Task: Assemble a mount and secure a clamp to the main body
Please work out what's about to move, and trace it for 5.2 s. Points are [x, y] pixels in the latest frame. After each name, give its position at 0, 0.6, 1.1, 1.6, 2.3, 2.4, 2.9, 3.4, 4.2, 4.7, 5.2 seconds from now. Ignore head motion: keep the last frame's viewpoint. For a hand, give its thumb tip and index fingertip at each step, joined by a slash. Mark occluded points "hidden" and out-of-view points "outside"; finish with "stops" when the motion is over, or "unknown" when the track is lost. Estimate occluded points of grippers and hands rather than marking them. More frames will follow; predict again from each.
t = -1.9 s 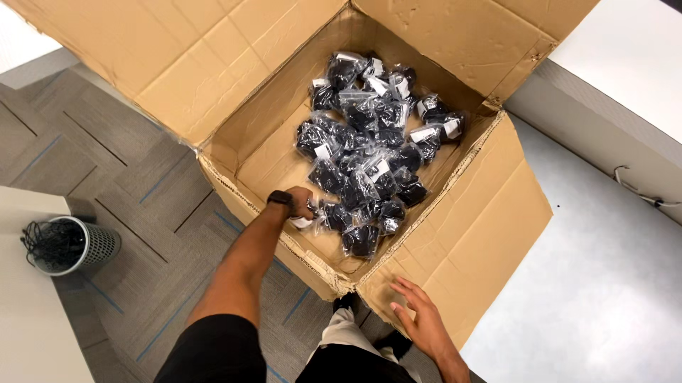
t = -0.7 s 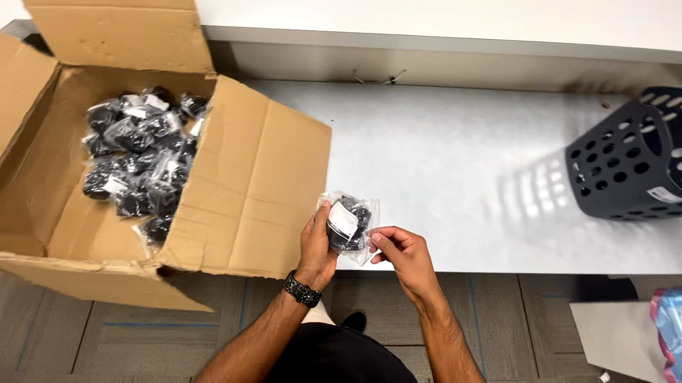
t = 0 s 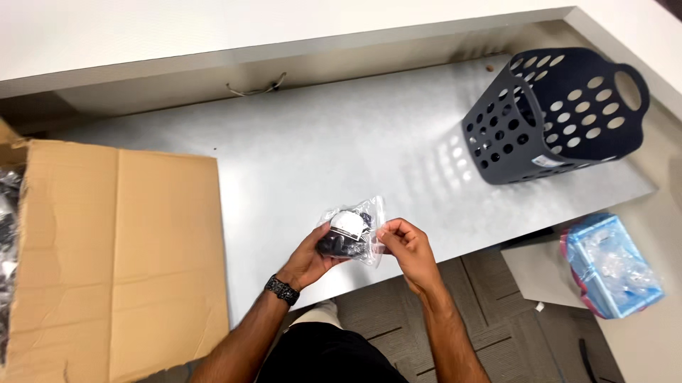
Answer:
clear plastic zip bag: [354, 233] [372, 181] [395, 190] [426, 181] [425, 178] [423, 178] [410, 180] [406, 182] [406, 182] [387, 185] [379, 185]
black strap mount: [343, 240] [371, 212] [393, 189] [431, 178] [431, 175] [429, 175] [417, 177] [415, 177] [413, 178] [390, 195] [384, 196]
left hand: [333, 217]/[345, 225] [389, 191]/[385, 191] [393, 181]/[395, 183] [413, 177]/[418, 177] [411, 173]/[414, 175] [413, 175]/[412, 175] [403, 178]/[401, 178] [393, 180]/[395, 180] [393, 183]/[394, 183] [383, 180]/[385, 179] [383, 188]/[381, 188]
right hand: [377, 234]/[377, 234] [385, 198]/[387, 202] [399, 174]/[394, 149] [413, 167]/[414, 170] [412, 163]/[412, 166] [410, 163]/[412, 165] [401, 165]/[402, 166] [401, 166]/[403, 166] [400, 167]/[401, 166] [385, 167]/[384, 155] [388, 187]/[385, 183]

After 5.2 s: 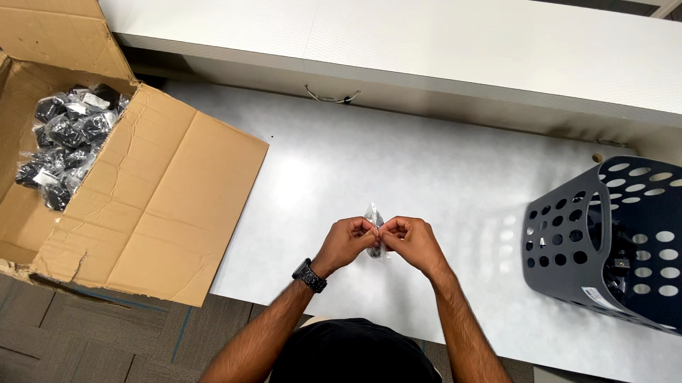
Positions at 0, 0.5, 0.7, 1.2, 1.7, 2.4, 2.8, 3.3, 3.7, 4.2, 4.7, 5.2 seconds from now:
clear plastic zip bag: [374, 231] [375, 227] [378, 231] [377, 236] [384, 233] [377, 226] [377, 232] [377, 241] [364, 254] [321, 252] [317, 243] [317, 243]
black strap mount: [374, 244] hidden hidden hidden [384, 235] [363, 228] [367, 235] [372, 244] [368, 261] [381, 261] [387, 255] [372, 258]
white paper label: hidden hidden hidden hidden [373, 231] [371, 223] [376, 225] [379, 225] [378, 241] [389, 227] [394, 220] [394, 220]
small plastic packet of hardware: hidden hidden hidden hidden hidden hidden hidden hidden hidden [398, 248] [416, 259] hidden
left hand: [377, 235]/[377, 235] [379, 224]/[379, 236] [379, 223]/[381, 241] [379, 227]/[376, 242] [371, 228]/[364, 245] [364, 219]/[361, 214] [361, 226]/[357, 220] [364, 236]/[359, 235] [343, 248]/[341, 249] [301, 242]/[295, 243] [386, 265]/[381, 245] [372, 267]/[367, 260]
right hand: [378, 238]/[379, 232] [380, 230]/[382, 232] [380, 233]/[383, 236] [383, 236]/[386, 249] [409, 221]/[416, 233] [383, 240]/[385, 219] [379, 242]/[379, 223] [378, 238]/[374, 238] [384, 257]/[383, 260] [392, 252]/[397, 256] [408, 263]/[425, 255] [400, 245]/[401, 237]

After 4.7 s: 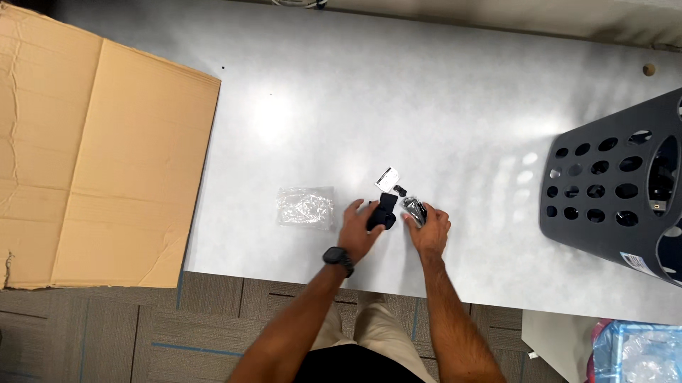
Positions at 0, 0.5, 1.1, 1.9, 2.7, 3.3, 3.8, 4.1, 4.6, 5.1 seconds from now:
black strap mount: [382, 214] [364, 211] [358, 216] [350, 211] [351, 215] [351, 228] [340, 228] [339, 230] [340, 217] [355, 231]
small black mount adapter: [400, 190] [397, 189] [397, 216] [384, 234] [401, 237] [396, 235] [380, 238] [366, 233] [354, 212] [362, 222]
left hand: [381, 225]/[374, 202] [365, 222]/[359, 214] [357, 219]/[357, 211] [359, 228]/[328, 206] [370, 228]/[348, 203] [374, 240]/[366, 211] [361, 244]/[349, 211] [354, 240]/[354, 214] [344, 211]/[350, 207] [354, 226]/[363, 220]
right hand: [406, 216]/[425, 205] [397, 194]/[397, 184] [395, 226]/[401, 206] [386, 239]/[392, 223] [396, 244]/[402, 225] [394, 244]/[400, 226] [376, 245]/[386, 234] [369, 242]/[374, 225] [423, 203]/[422, 198] [427, 206]/[434, 205]

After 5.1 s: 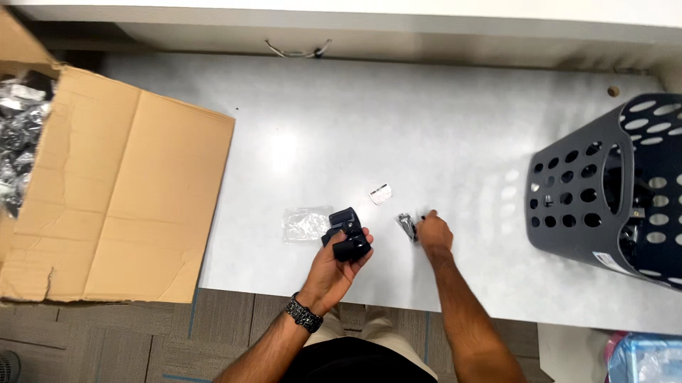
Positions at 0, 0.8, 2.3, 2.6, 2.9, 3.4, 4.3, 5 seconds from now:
black strap mount: [347, 235] [342, 218] [334, 241] [336, 256] [341, 264] [336, 247] stops
small black mount adapter: [353, 227] [369, 211] [313, 194] [315, 207] [324, 215] [343, 217] [348, 217] [349, 222]
black thumb screw: [423, 218] [396, 232] [389, 212] [383, 234] [361, 241] [357, 231] [362, 226] [363, 227]
left hand: [346, 231]/[355, 226] [336, 227]/[329, 202] [320, 207]/[339, 228] [327, 223]/[350, 223] [332, 230]/[341, 265] [334, 236]/[343, 207] [335, 231]/[350, 221] [338, 237]/[350, 233]
right hand: [422, 221]/[429, 220] [350, 243]/[387, 244] [389, 226]/[382, 228] [381, 245]/[375, 227] [365, 256]/[356, 234] [364, 240]/[362, 228] [365, 232]/[380, 240] [368, 233]/[378, 246]

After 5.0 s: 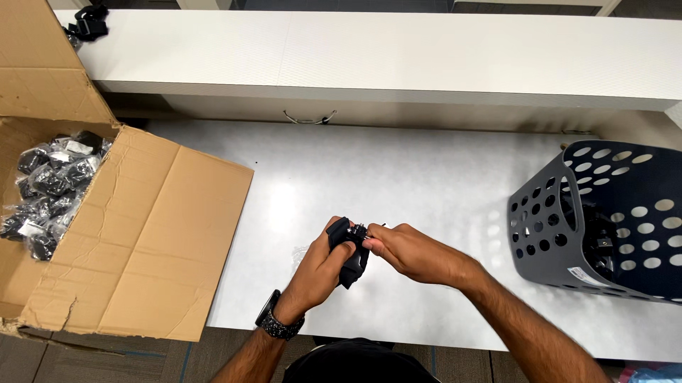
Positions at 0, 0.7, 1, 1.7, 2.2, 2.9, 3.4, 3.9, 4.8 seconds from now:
small black mount adapter: [358, 231] [351, 219] [351, 215] [348, 219] [353, 222] [348, 214] [353, 211] [353, 211] [362, 220]
black thumb screw: [369, 237] [375, 228] [367, 222] [361, 223] [366, 225] [372, 221] [376, 223] [365, 220] [372, 228]
left hand: [349, 242]/[359, 241] [348, 225]/[356, 218] [347, 221]/[354, 216] [348, 224]/[353, 235] [350, 228]/[351, 233] [346, 218]/[353, 219] [345, 213]/[355, 205] [345, 214]/[355, 218] [353, 223]/[363, 226]
right hand: [373, 241]/[381, 253] [369, 233]/[377, 230] [375, 232]/[372, 219] [369, 225]/[385, 229] [369, 229]/[379, 237] [366, 228]/[371, 222] [376, 231]/[389, 230] [372, 226]/[383, 237] [375, 235]/[388, 245]

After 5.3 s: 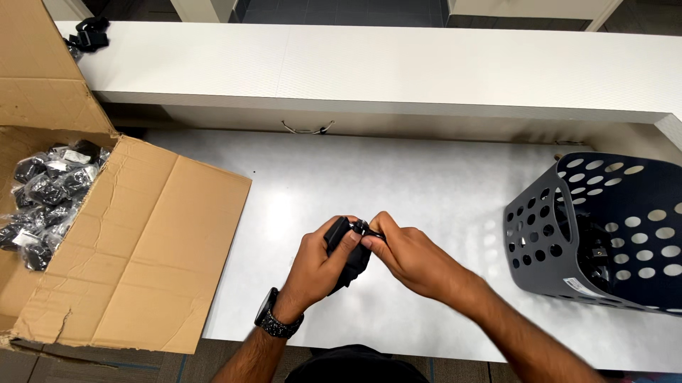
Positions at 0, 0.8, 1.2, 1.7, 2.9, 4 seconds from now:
right hand: [370, 240]/[379, 249] [373, 241]/[372, 224] [387, 224]/[385, 255] [382, 231]/[387, 258] [382, 233]/[382, 245] [381, 241]/[382, 241]

